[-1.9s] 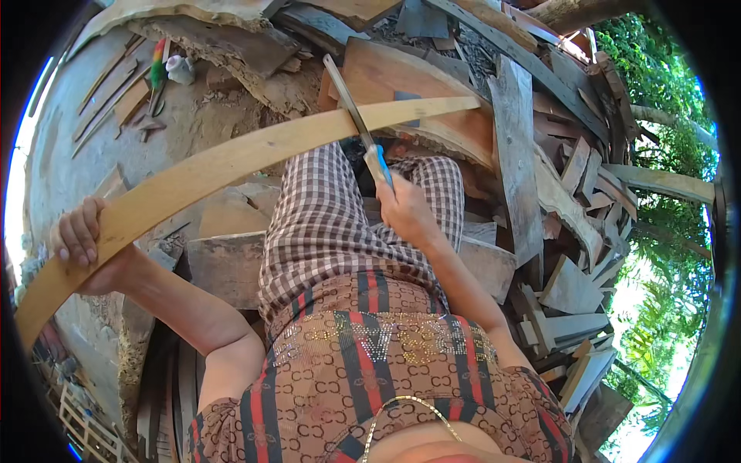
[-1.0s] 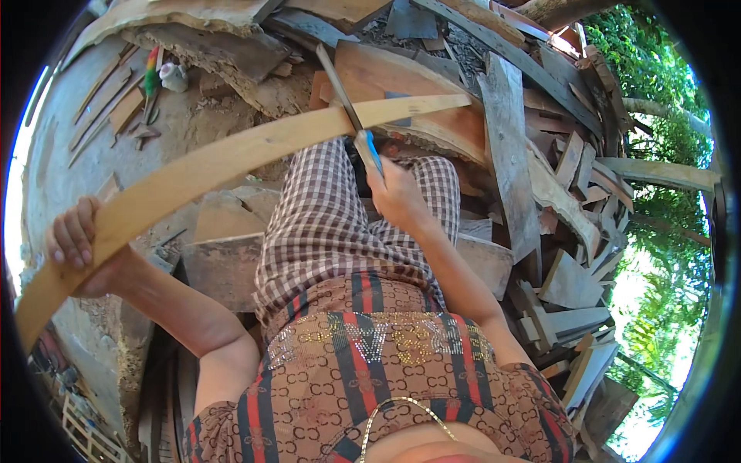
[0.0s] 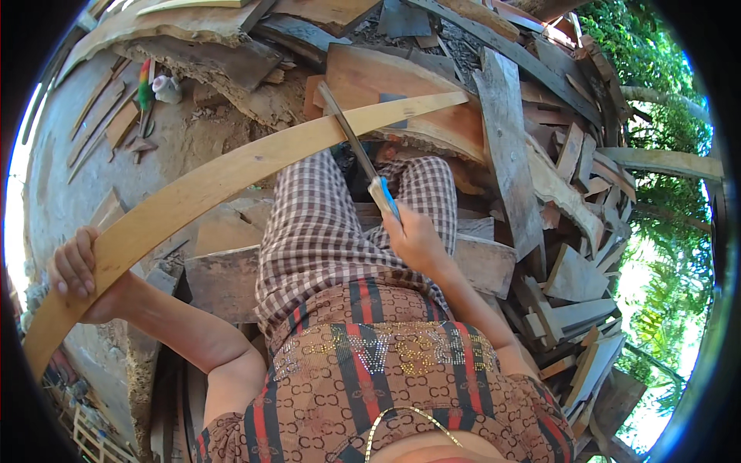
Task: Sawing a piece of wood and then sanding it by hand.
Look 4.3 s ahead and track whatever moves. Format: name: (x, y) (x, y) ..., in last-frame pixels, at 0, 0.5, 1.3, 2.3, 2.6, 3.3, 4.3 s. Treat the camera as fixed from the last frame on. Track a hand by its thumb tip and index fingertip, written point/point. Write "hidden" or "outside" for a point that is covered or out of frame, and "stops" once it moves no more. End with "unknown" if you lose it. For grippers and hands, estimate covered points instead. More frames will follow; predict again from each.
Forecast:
long tapered wooden slat: (211, 185) (245, 165) (202, 188) (208, 191) (212, 182) (268, 145) (249, 133)
metal file with blue handle: (362, 159) (371, 191) (338, 134) (366, 158) (353, 123) (368, 187) (351, 151)
left hand: (58, 289)/(69, 298) (64, 295)/(67, 297) (49, 294)/(56, 304) (60, 289)/(70, 296) (54, 284)/(65, 295) (55, 284)/(65, 281) (58, 196)/(64, 203)
right hand: (388, 213)/(390, 220) (394, 242)/(397, 243) (363, 200)/(364, 200) (391, 215)/(391, 214) (373, 182)/(374, 187) (391, 238)/(393, 238) (369, 207)/(371, 209)

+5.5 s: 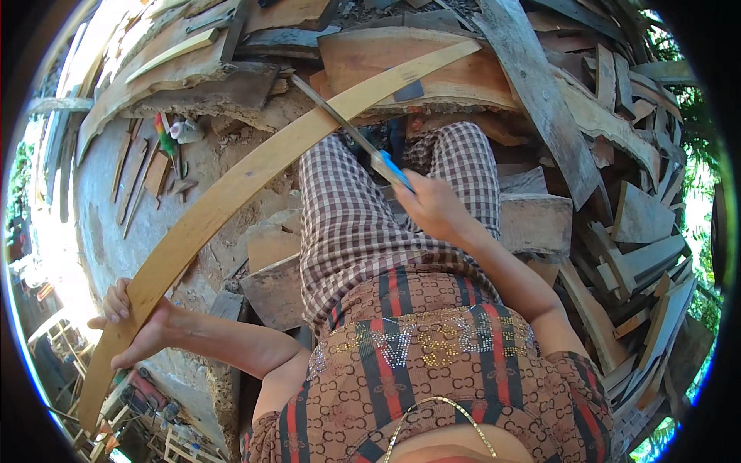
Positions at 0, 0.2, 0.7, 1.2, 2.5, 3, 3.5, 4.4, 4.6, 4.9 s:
long tapered wooden slat: (222, 200) (228, 205) (232, 199) (236, 198) (169, 280) (152, 299) (151, 305) (154, 307) (150, 306) (150, 291)
metal file with blue handle: (359, 138) (374, 155) (396, 168) (399, 168) (417, 161) (412, 153) (399, 137) (412, 145) (370, 105) (486, 169)
left hand: (117, 377)/(106, 323) (124, 375)/(107, 322) (122, 386)/(109, 327) (126, 383)/(114, 333) (132, 383)/(93, 333) (126, 376)/(89, 332) (128, 383)/(88, 337) (130, 379)/(90, 333) (130, 378)/(90, 334) (124, 358)/(95, 314)
right hand: (403, 191)/(406, 192) (410, 204)/(410, 202) (427, 214)/(430, 218) (425, 213)/(429, 217) (443, 206)/(445, 218) (442, 202)/(448, 217) (431, 183)/(438, 199) (442, 194)/(448, 210) (407, 158)/(414, 176) (474, 211)/(477, 220)

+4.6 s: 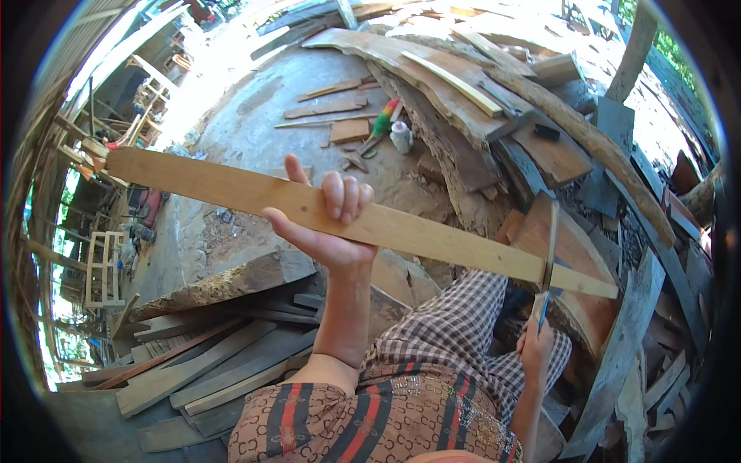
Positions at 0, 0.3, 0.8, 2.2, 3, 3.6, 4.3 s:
long tapered wooden slat: (370, 225) (369, 215) (365, 220) (454, 236) (450, 242) (439, 228) (442, 229)
metal file with blue handle: (546, 278) (554, 375) (580, 349) (536, 316) (524, 318) (527, 320) (524, 325)
left hand: (262, 218)/(293, 157) (271, 202)/(300, 153) (276, 201)/(304, 153) (270, 197)/(307, 143) (274, 204)/(311, 156) (261, 193)/(314, 152) (271, 188)/(320, 155)
right hand: (532, 327)/(523, 339) (523, 393)/(517, 400) (555, 350)/(548, 354) (525, 358)/(521, 360) (514, 364)/(510, 369) (516, 366)/(513, 366) (510, 372)/(510, 364)

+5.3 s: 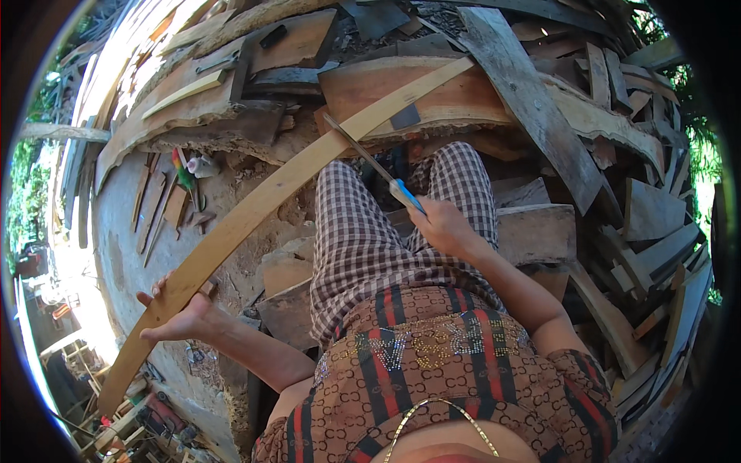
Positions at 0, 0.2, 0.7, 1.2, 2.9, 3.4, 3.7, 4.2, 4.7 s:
long tapered wooden slat: (257, 206) (259, 208) (231, 241) (217, 260) (255, 216) (259, 219) (262, 209) (267, 219) (275, 249)
metal file with blue handle: (380, 169) (370, 154) (391, 163) (402, 173) (373, 137) (383, 150) (357, 128) (353, 149) (387, 155)
left hand: (146, 340)/(142, 293) (149, 336)/(146, 289) (154, 331)/(153, 286) (159, 332)/(160, 290) (167, 313)/(172, 273) (173, 310)/(177, 272) (174, 302)/(179, 267) (182, 318)/(183, 284) (186, 369)/(188, 341)
right hand: (409, 206)/(416, 212) (406, 201)/(413, 207) (421, 202)/(424, 211) (426, 204)/(433, 218) (399, 180)/(409, 190) (408, 180)/(413, 182) (390, 163)/(396, 167) (391, 182)/(401, 187) (412, 201)/(414, 218)

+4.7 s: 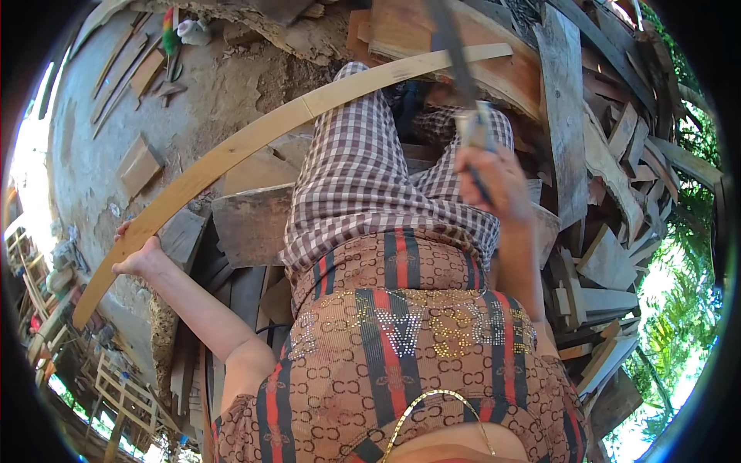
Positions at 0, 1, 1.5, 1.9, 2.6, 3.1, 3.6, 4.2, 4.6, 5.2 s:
long tapered wooden slat: (249, 140) (236, 122) (236, 123) (229, 107) (235, 89) (247, 83) (250, 82) (197, 124) (205, 125) (235, 111)
metal file with blue handle: (465, 90) (402, 108) (399, 118) (395, 95) (381, 100) (416, 97) (421, 96) (406, 50) (410, 62) (404, 61)
left hand: (113, 275)/(119, 239) (72, 278)/(81, 244) (69, 279)/(78, 248) (68, 266)/(74, 230) (55, 273)/(57, 228) (88, 212)/(99, 172) (87, 215)/(98, 173) (106, 197)/(121, 157) (114, 194)/(129, 158) (114, 206)/(128, 167)
right hand: (470, 151)/(460, 167) (432, 163)/(435, 161) (434, 175)/(438, 175) (420, 160)/(412, 173) (409, 161)/(410, 164) (433, 154)/(434, 159) (440, 147)/(444, 150) (440, 105)/(440, 108) (442, 111)/(442, 111) (432, 111)/(435, 113)

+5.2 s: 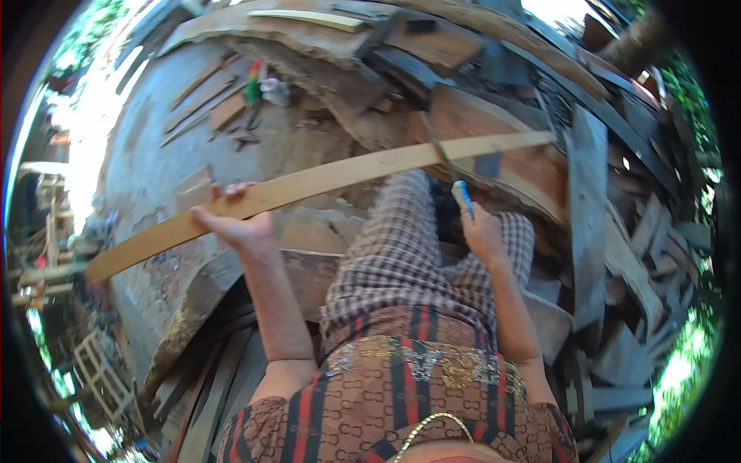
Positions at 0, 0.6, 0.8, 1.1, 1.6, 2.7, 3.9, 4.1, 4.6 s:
metal file with blue handle: (449, 169) (465, 204) (444, 156) (457, 192) (448, 179) (448, 176) (442, 166) (451, 186) (457, 195)
left hand: (194, 212)/(218, 188) (205, 213)/(228, 191) (208, 210)/(230, 188) (209, 217)/(232, 196) stops
right hand: (465, 214)/(468, 216) (476, 241)/(477, 240) (459, 201)/(465, 206) (470, 225)/(469, 225) (466, 218)/(468, 222) (467, 216)/(468, 220) (463, 207)/(465, 212) (468, 224)/(470, 228) (469, 226)/(471, 230)

